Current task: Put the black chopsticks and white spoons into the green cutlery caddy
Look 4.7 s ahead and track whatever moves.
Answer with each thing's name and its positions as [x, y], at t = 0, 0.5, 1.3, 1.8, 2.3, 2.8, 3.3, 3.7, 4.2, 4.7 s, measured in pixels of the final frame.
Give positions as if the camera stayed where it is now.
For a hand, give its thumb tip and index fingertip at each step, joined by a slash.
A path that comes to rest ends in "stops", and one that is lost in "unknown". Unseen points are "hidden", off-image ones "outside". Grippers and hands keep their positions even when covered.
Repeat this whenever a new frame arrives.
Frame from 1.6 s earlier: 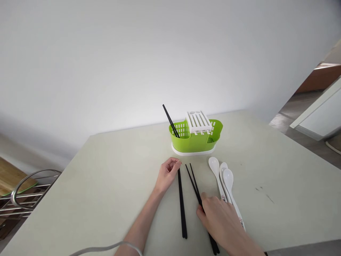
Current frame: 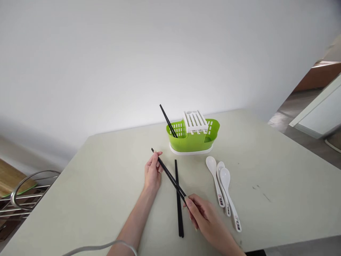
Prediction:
pair of black chopsticks: [170, 177] [172, 172] [153, 157] [145, 113] [165, 116] [167, 122] stops
left hand: [157, 152]/[163, 153] [155, 152]/[160, 151] [134, 140]/[137, 144] [125, 98]/[130, 108] [157, 100]/[157, 107] [161, 108]/[161, 114] [165, 112]/[162, 119] unknown
right hand: [187, 198]/[187, 213] [194, 191]/[198, 210] [192, 197]/[184, 190] [189, 197]/[181, 196] [190, 198]/[181, 198] [187, 200]/[181, 202] [187, 202]/[181, 203] [185, 203]/[180, 205] stops

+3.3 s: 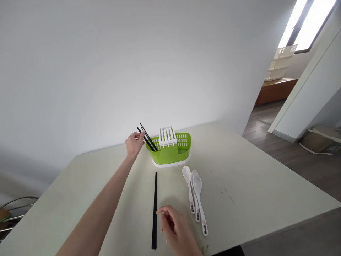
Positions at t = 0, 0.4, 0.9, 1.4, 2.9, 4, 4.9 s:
pair of black chopsticks: [155, 210] [155, 210] [155, 210] [152, 211] [152, 184] [150, 188] [126, 152]

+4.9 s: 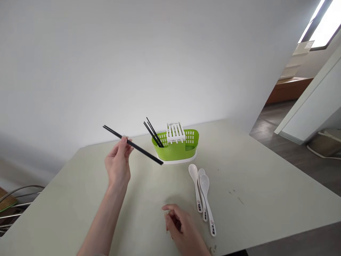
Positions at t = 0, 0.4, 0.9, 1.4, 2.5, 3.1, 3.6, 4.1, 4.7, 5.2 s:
pair of black chopsticks: [133, 145] [139, 127] [148, 133] [152, 136] stops
white soup spoon: [208, 203] [208, 203] [208, 203] [208, 203] [208, 203] [208, 203] [209, 204] [209, 205] [211, 209] [215, 218]
left hand: [126, 138]/[128, 140] [133, 119]/[133, 122] [145, 128]/[144, 130] [152, 132]/[151, 136] [151, 156]/[154, 163] [156, 159]/[157, 167] [157, 160]/[158, 169] stops
right hand: [165, 214]/[161, 213] [165, 215]/[160, 216] [164, 216]/[160, 216] [164, 217]/[160, 217] [165, 217]/[161, 220] [209, 183]/[214, 180] [209, 187]/[211, 183] [205, 188]/[211, 181] [205, 190]/[210, 182] [206, 187]/[207, 195]

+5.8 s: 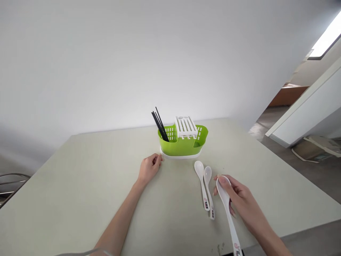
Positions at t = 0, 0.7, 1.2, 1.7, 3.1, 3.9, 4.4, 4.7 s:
white soup spoon: [229, 215] [169, 132] [161, 141] [151, 139] stops
white soup spoon: [209, 192] [209, 192] [209, 192] [209, 192] [210, 192] [212, 194] [212, 190] [213, 185]
right hand: [220, 178]/[213, 183] [180, 121]/[176, 123] [162, 138]/[163, 140] [155, 140]/[156, 138] [207, 170]/[206, 168] [210, 169]/[209, 170] [213, 167]/[212, 167] [217, 164]/[214, 164]

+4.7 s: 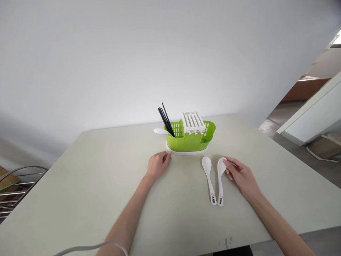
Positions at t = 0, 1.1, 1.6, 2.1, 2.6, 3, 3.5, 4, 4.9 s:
white soup spoon: [220, 181] [187, 128] [181, 131] [174, 138] [170, 137] [167, 136] [165, 129] [162, 130] [165, 131]
right hand: [224, 160]/[221, 160] [211, 126]/[209, 122] [193, 131]/[186, 129] [179, 140]/[176, 141] [171, 140]/[168, 135] [171, 137]/[168, 135] [169, 132]/[165, 129] [166, 135]/[163, 128] [211, 164]/[213, 162]

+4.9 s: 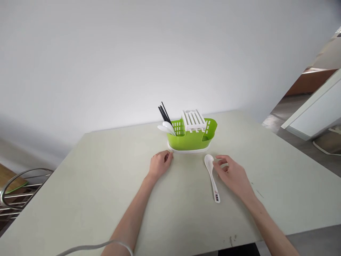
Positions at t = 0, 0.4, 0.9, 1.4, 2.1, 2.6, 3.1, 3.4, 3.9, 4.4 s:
white soup spoon: [212, 178] [209, 179] [210, 181] [207, 161] [183, 137] [177, 135] stops
right hand: [214, 162]/[216, 160] [205, 166]/[210, 169] [206, 165]/[212, 174] [213, 152]/[214, 160] [187, 138]/[186, 137] [180, 142]/[181, 136] [187, 150]/[187, 144] [196, 148]/[202, 140] [198, 147]/[202, 142] [201, 146]/[206, 141]

